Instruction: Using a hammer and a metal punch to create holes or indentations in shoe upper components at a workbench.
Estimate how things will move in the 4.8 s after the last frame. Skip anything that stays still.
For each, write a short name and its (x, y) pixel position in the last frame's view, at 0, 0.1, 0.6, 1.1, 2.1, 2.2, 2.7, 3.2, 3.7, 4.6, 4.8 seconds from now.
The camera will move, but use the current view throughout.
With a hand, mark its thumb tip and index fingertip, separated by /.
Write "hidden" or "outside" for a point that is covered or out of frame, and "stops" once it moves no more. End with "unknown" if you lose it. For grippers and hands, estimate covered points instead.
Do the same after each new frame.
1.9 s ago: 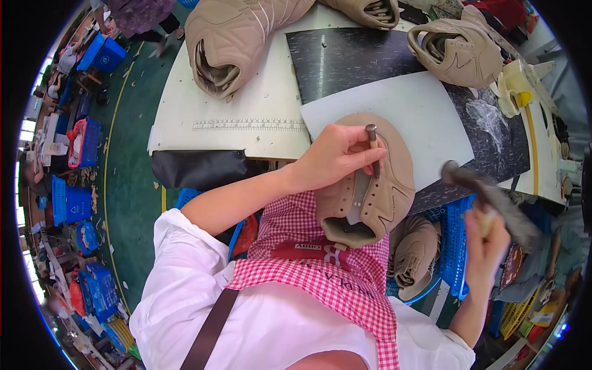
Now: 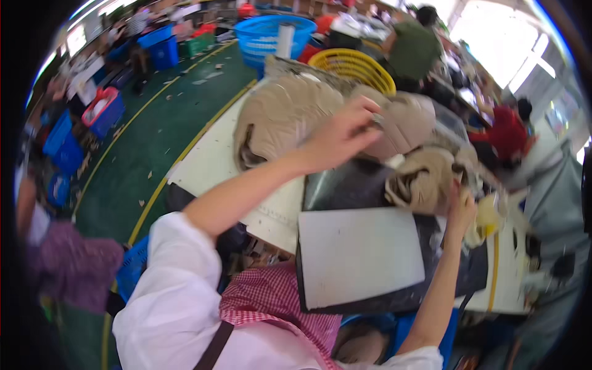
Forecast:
hammer with wooden handle: (461, 180) (463, 205) (379, 237) (381, 244) (392, 320) (409, 321) (392, 310) (388, 306) (460, 348) (425, 369) (405, 295)
metal hole punch: (376, 121) (302, 260) (294, 325) (329, 274) (334, 281) (333, 261) (332, 267) (346, 280) (354, 273) (337, 301) (325, 271)
beige shoe upper: (400, 122) (371, 215) (342, 280) stops
left hand: (381, 151)/(384, 144) (309, 261)/(322, 254) (289, 328)/(295, 325) (331, 279)/(332, 281) (330, 289)/(331, 281) (336, 273)/(336, 272) (336, 280)/(336, 274) (343, 286)/(344, 277) (345, 282)/(349, 272) (330, 303)/(330, 295) (327, 280)/(326, 279)
right hand: (453, 193)/(457, 189) (442, 209)/(445, 206) (365, 256)/(379, 243) (376, 251)/(386, 238) (378, 329)/(386, 323) (386, 327)/(392, 321) (376, 324)/(382, 319) (399, 335)/(405, 323) (415, 331)/(425, 318) (385, 348)/(392, 343) (379, 296)/(394, 293)

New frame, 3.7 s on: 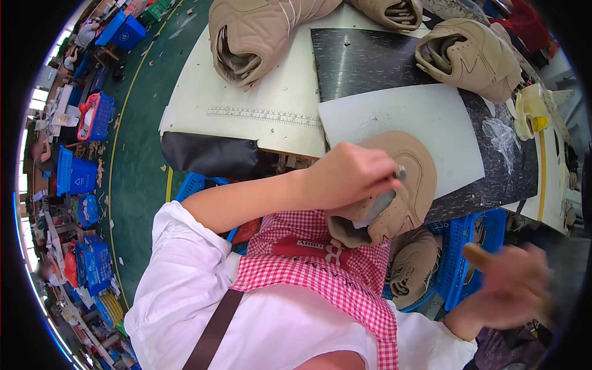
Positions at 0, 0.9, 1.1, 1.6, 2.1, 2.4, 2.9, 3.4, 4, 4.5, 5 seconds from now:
hammer with wooden handle: (527, 282) (489, 305) (461, 198) (437, 138) (543, 308) (464, 252) (465, 249) (465, 236) (494, 228) (417, 246) (455, 76)
metal hole punch: (399, 174) (384, 214) (362, 177) (388, 180) (396, 195) (388, 181) (394, 188) (395, 171) (394, 155) (387, 123) (399, 35)
beige shoe upper: (385, 187) (385, 187) (385, 187) (379, 177) (380, 183) (380, 183) (380, 183) (380, 183) (380, 183) (380, 183) (468, 50)
left hand: (389, 187)/(392, 172) (375, 218)/(374, 208) (367, 188)/(365, 186) (387, 191)/(384, 190) (388, 210)/(383, 202) (389, 206)/(382, 200) (391, 205)/(383, 194) (394, 186)/(397, 180) (400, 161)/(399, 164) (402, 130)/(397, 139) (395, 45)/(392, 39)
right hand: (480, 251)/(491, 233) (446, 273)/(453, 265) (431, 200)/(448, 195) (412, 158)/(437, 143) unknown

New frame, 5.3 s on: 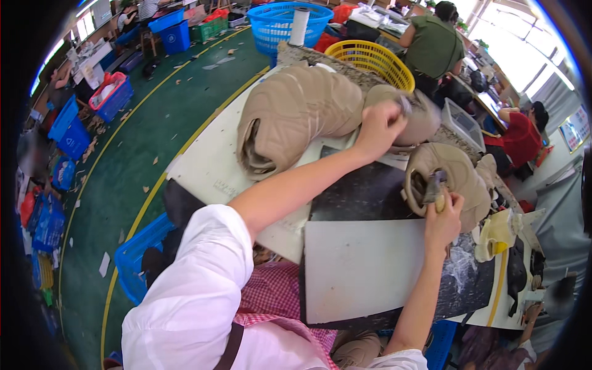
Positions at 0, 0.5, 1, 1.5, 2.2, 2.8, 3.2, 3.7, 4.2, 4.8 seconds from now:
hammer with wooden handle: (438, 192) (440, 245) (384, 250) (422, 268) outside (389, 329) (383, 327) (394, 327) (395, 246) (477, 272)
metal hole punch: (404, 106) (357, 179) (287, 271) (327, 286) (340, 297) (339, 278) (338, 279) (337, 279) (336, 280) (338, 261)
beige shoe upper: (442, 180) (411, 183) stops
beige shoe upper: (405, 116) (338, 303) (341, 295) (344, 294) (344, 294) (344, 294) (344, 294) (344, 294) (341, 287) (339, 290)
left hand: (404, 132)/(399, 132) (280, 326)/(283, 322) (295, 291)/(294, 290) (326, 298)/(324, 296) (329, 306)/(333, 298) (335, 288)/(334, 284) (338, 292)/(340, 283) (340, 290)/(341, 283) (339, 279)/(341, 281) (343, 273)/(343, 268)
right hand: (431, 197)/(443, 190) (426, 243)/(435, 240) (377, 263)/(390, 249) (408, 270)/(416, 266) outside (378, 341)/(383, 332) (392, 348)/(399, 339) (396, 349)/(407, 331) (366, 276)/(389, 258) (454, 301)/(456, 291)

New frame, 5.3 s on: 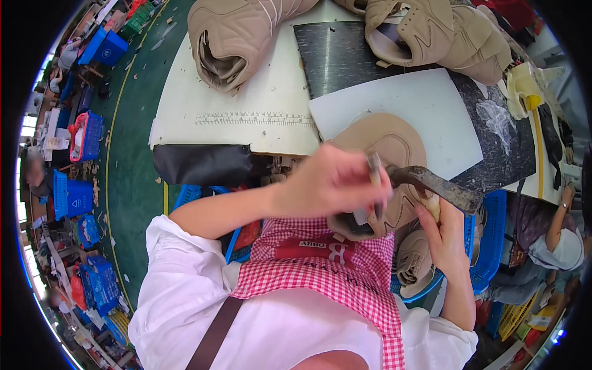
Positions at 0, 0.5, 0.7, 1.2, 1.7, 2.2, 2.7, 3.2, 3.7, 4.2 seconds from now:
hammer with wooden handle: (431, 194) (530, 251) (452, 260) (453, 258) (458, 242) (459, 226) (459, 224) (463, 241) (393, 21) (415, 41)
metal hole punch: (376, 183) (393, 214) (383, 208) (390, 199) (396, 190) (397, 161) (395, 163) (323, 28) hidden hidden
beige shoe upper: (377, 172) (377, 172) (377, 172) (377, 172) (377, 172) (377, 172) (377, 172) (420, 148) (392, 16) (421, 31)
beige shoe upper: (352, 5) (352, 5) (352, 5) (352, 5) (352, 5) (352, 5) (352, 5) (352, 5) (352, 5) outside
left hand: (376, 188)/(377, 189) (380, 223)/(381, 213) (375, 218)/(369, 207) (388, 219)/(378, 208) (390, 204)/(391, 192) (399, 176)/(398, 167) (396, 177)/(389, 170) (329, 22)/(335, 24) (327, 24)/(332, 18) outside
right hand: (418, 210)/(421, 192) (492, 258)/(493, 237) (438, 271)/(444, 255) (431, 271)/(442, 260) (440, 246)/(445, 240) (445, 234)/(446, 226) (442, 234)/(447, 225) (467, 189)/(482, 173) (396, 29)/(412, 24) (411, 47)/(430, 39)

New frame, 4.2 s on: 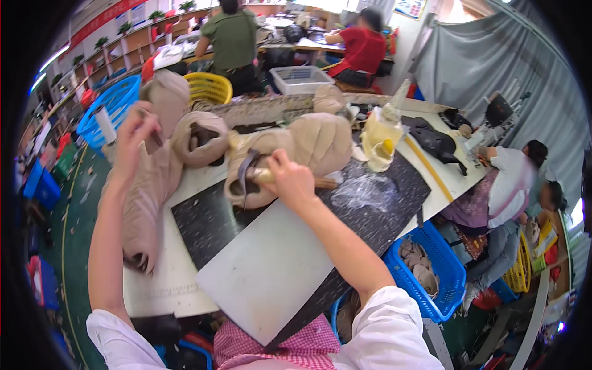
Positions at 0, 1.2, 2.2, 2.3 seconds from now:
hammer with wooden handle: (261, 175) (302, 252) (411, 247) (441, 290)
metal hole punch: hidden (257, 308) (276, 324) (282, 327)
beige shoe upper: (259, 166) (224, 207) stops
beige shoe upper: (165, 106) (272, 303) (265, 308) (265, 308)
left hand: (149, 116)/(154, 117) (261, 308)/(265, 314) (275, 330)/(273, 326) (278, 332)/(275, 328)
right hand: (260, 182)/(272, 165) (294, 272)/(303, 260) (352, 271)/(355, 265) (377, 293)/(375, 289)

